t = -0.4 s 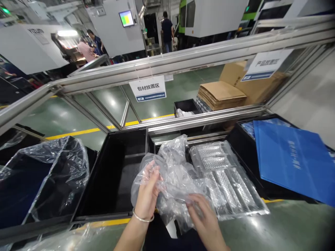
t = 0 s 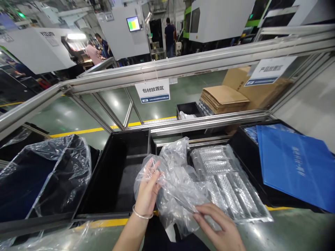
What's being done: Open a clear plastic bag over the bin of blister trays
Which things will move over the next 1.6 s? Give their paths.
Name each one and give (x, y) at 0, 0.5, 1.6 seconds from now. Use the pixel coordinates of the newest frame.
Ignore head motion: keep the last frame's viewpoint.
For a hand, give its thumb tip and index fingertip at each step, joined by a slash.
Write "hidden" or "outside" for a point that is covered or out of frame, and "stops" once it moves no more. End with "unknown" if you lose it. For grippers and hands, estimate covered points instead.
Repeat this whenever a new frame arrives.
clear plastic bag: (172, 190) (175, 192) (174, 196)
left hand: (158, 170)/(153, 160) (173, 196)/(172, 185) (175, 210)/(175, 201)
right hand: (196, 216)/(193, 213) (194, 207)/(193, 209) (184, 214)/(183, 215)

